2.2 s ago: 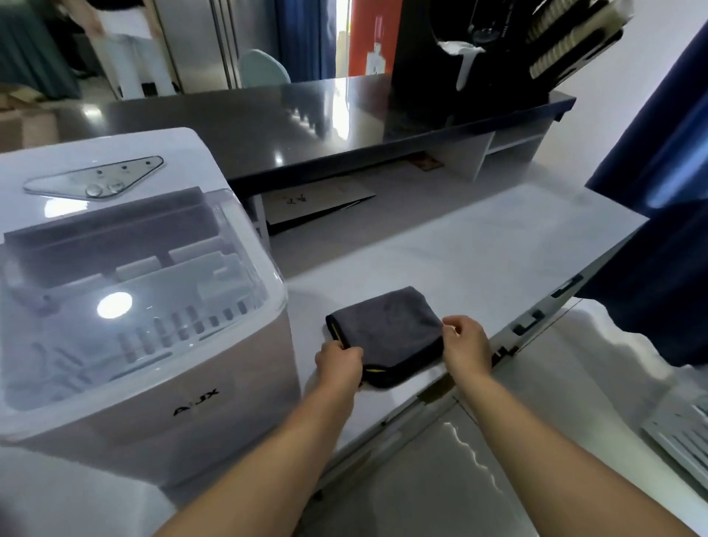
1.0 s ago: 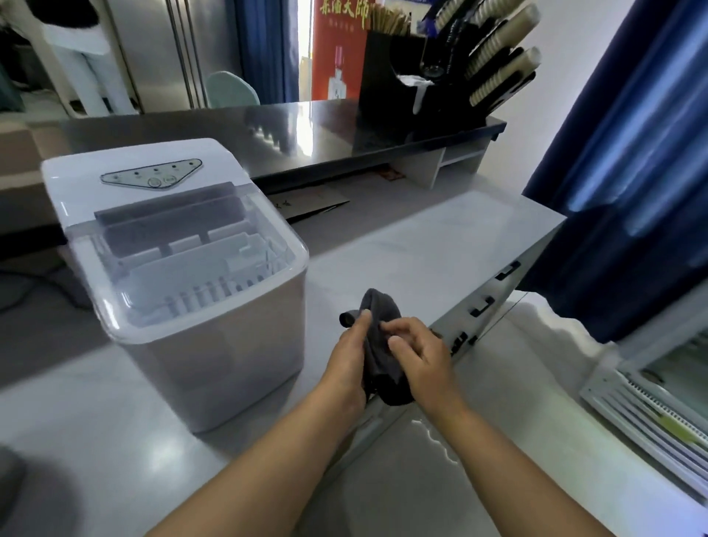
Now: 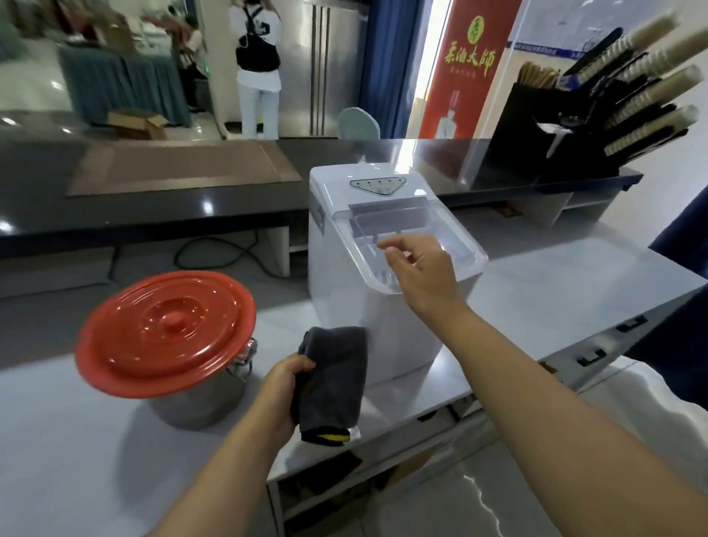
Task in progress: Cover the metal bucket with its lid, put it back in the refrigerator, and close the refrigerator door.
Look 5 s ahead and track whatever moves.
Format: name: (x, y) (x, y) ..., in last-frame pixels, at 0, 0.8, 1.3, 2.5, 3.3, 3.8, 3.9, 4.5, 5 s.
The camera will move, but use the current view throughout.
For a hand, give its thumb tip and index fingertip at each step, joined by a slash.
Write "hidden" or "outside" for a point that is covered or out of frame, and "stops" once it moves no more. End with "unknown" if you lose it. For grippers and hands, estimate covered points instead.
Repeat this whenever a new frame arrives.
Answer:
dark gray cleaning cloth: (332, 383) (323, 287) (322, 237) (332, 369) (439, 367) (453, 318) (439, 323) (428, 342) (485, 311)
left hand: (315, 370)/(327, 361) (320, 287)/(316, 288) (321, 240)/(323, 250) (329, 377)/(330, 380) (350, 298)/(345, 284) (374, 252)/(360, 246) (374, 254)/(360, 245) (373, 258)/(364, 246) (378, 257)/(346, 240)
right hand: (391, 246)/(378, 246) (378, 237)/(360, 229) (380, 231)/(363, 226) (428, 302)/(421, 289) (454, 355)/(458, 355) (446, 322)/(463, 303) (426, 337)/(446, 314) (415, 349)/(427, 335) (475, 317)/(488, 297)

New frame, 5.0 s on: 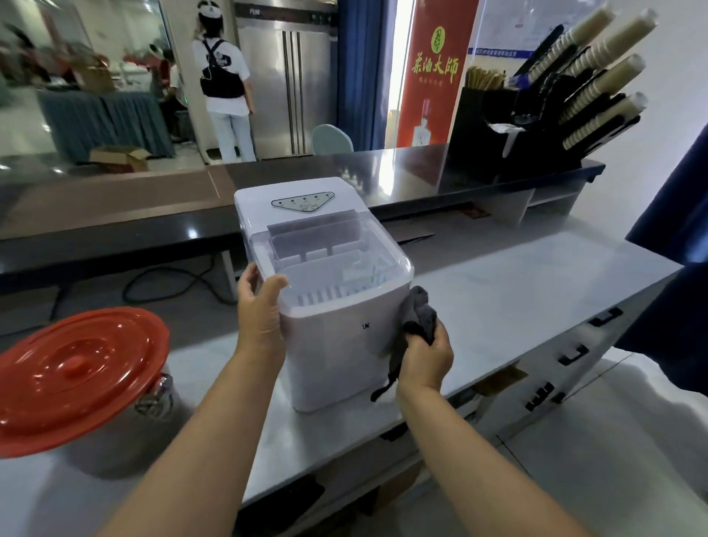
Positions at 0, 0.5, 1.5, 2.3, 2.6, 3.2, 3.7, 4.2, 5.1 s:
dark gray cleaning cloth: (413, 324) (416, 299) (411, 302) (464, 327) (450, 327) (446, 343) stops
left hand: (288, 278)/(262, 262) (298, 282)/(296, 257) (308, 268)/(288, 254) (472, 308)/(445, 292) (438, 317)/(425, 304) (422, 349)/(420, 327) (431, 368)/(439, 357) (306, 434)/(316, 423) outside
right hand: (407, 331)/(416, 309) (417, 303)/(413, 276) (416, 285)/(411, 274) (467, 300)/(456, 307) (469, 299)/(461, 302) (478, 321)/(465, 319) (450, 331)/(437, 332) (334, 413)/(321, 416) (123, 378)/(146, 380)

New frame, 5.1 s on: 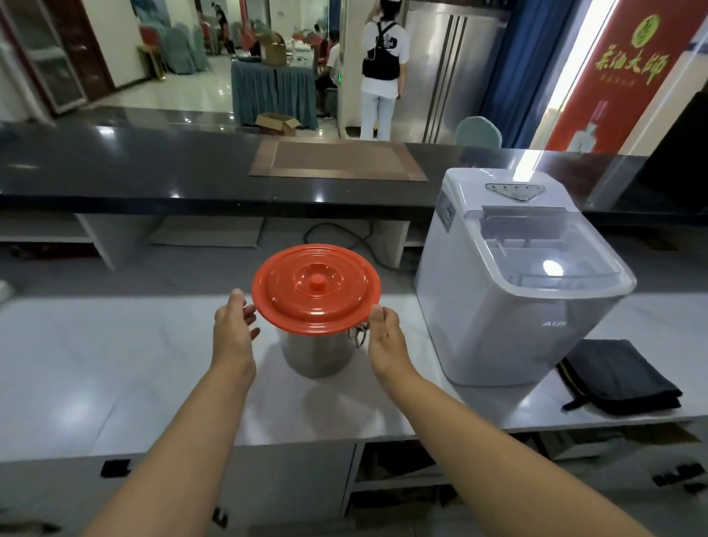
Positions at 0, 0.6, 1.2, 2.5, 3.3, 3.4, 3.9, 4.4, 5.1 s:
metal bucket with red lid: (317, 307) (316, 307) (335, 313) (596, 464) outside outside outside outside outside
left hand: (236, 292)/(250, 298) (266, 254)/(288, 263) (283, 263)/(308, 274) (626, 463)/(618, 450) outside outside outside outside outside
right hand: (373, 301)/(367, 309) (353, 283)/(354, 297) (360, 310)/(374, 306) outside outside outside outside outside outside

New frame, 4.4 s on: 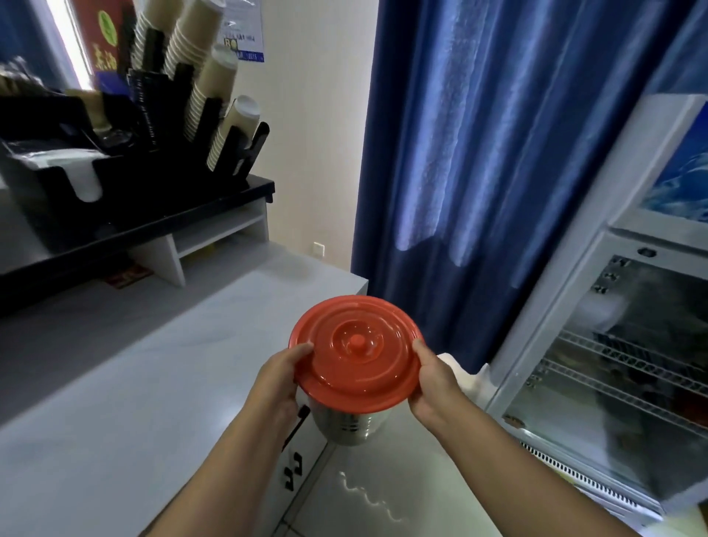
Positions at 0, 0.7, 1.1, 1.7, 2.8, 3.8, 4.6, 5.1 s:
metal bucket with red lid: (356, 364) (338, 282) (329, 267) (323, 265) (319, 260) stops
glass refrigerator door: (619, 376) (619, 376) (619, 376) (619, 376) (619, 376) (666, 373) (670, 393) outside
left hand: (313, 348)/(313, 351) (310, 248)/(310, 248) (301, 231)/(302, 230) (283, 215)/(285, 216) (511, 235)/(521, 229) (609, 236)/(600, 238) (647, 282)/(653, 280) outside
right hand: (410, 340)/(390, 342) (374, 251)/(364, 253) (358, 238)/(350, 242) (363, 233)/(354, 238) (555, 265)/(556, 261) (639, 293)/(641, 288) (669, 337)/(673, 330) outside

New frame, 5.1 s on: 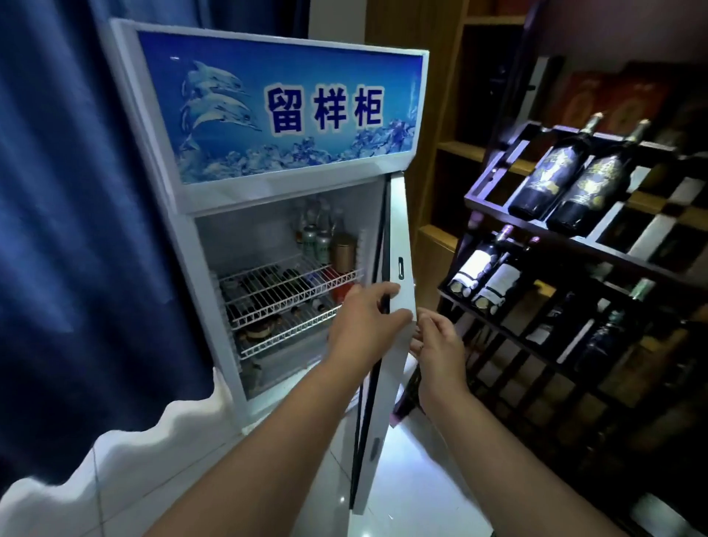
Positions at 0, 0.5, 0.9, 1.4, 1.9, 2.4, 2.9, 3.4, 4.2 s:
glass refrigerator door: (385, 349) (451, 333) (465, 321) (459, 321) (339, 378) stops
left hand: (411, 308)/(400, 283) (545, 312)/(553, 289) (588, 324)/(594, 282) (590, 327)/(591, 282) (452, 328)/(465, 322) (213, 409)/(230, 397) unknown
right hand: (420, 317)/(412, 310) (573, 321)/(557, 317) (623, 311)/(610, 297) (656, 284)/(655, 271) (486, 296)/(483, 289) (270, 356)/(254, 356) outside outside outside

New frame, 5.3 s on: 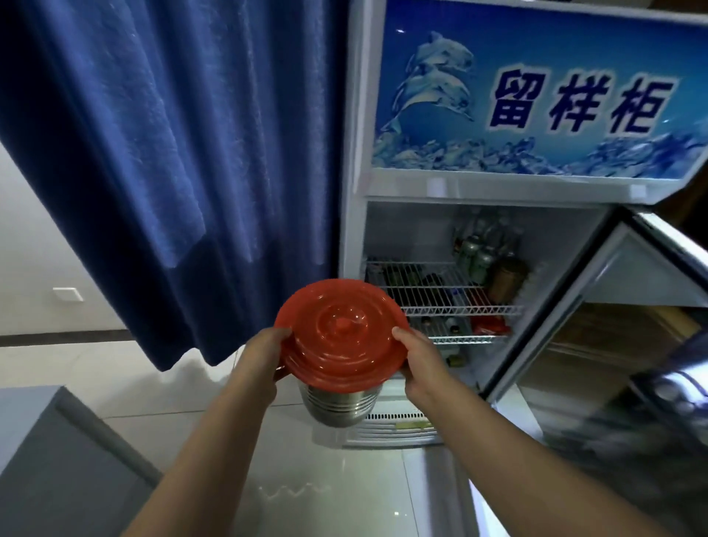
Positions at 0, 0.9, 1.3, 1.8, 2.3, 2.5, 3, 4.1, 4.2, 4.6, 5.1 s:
metal bucket with red lid: (342, 348) (445, 293) (444, 261) (432, 256) (431, 260) stops
glass refrigerator door: (614, 371) (614, 371) (614, 371) (614, 371) (614, 371) (614, 371) (614, 371) (675, 449) (673, 448) (673, 455) (620, 438)
left hand: (289, 331)/(293, 331) (410, 274)/(417, 272) (419, 247)/(411, 243) (414, 243)/(415, 238) (410, 244)/(406, 238) (410, 244)/(409, 236) (410, 274)/(407, 277) outside outside outside outside
right hand: (389, 330)/(385, 327) (490, 283)/(492, 289) (487, 247)/(485, 249) (472, 241)/(467, 241) (476, 247)/(469, 245) (475, 247)/(467, 247) (486, 287)/(475, 287) outside outside outside outside

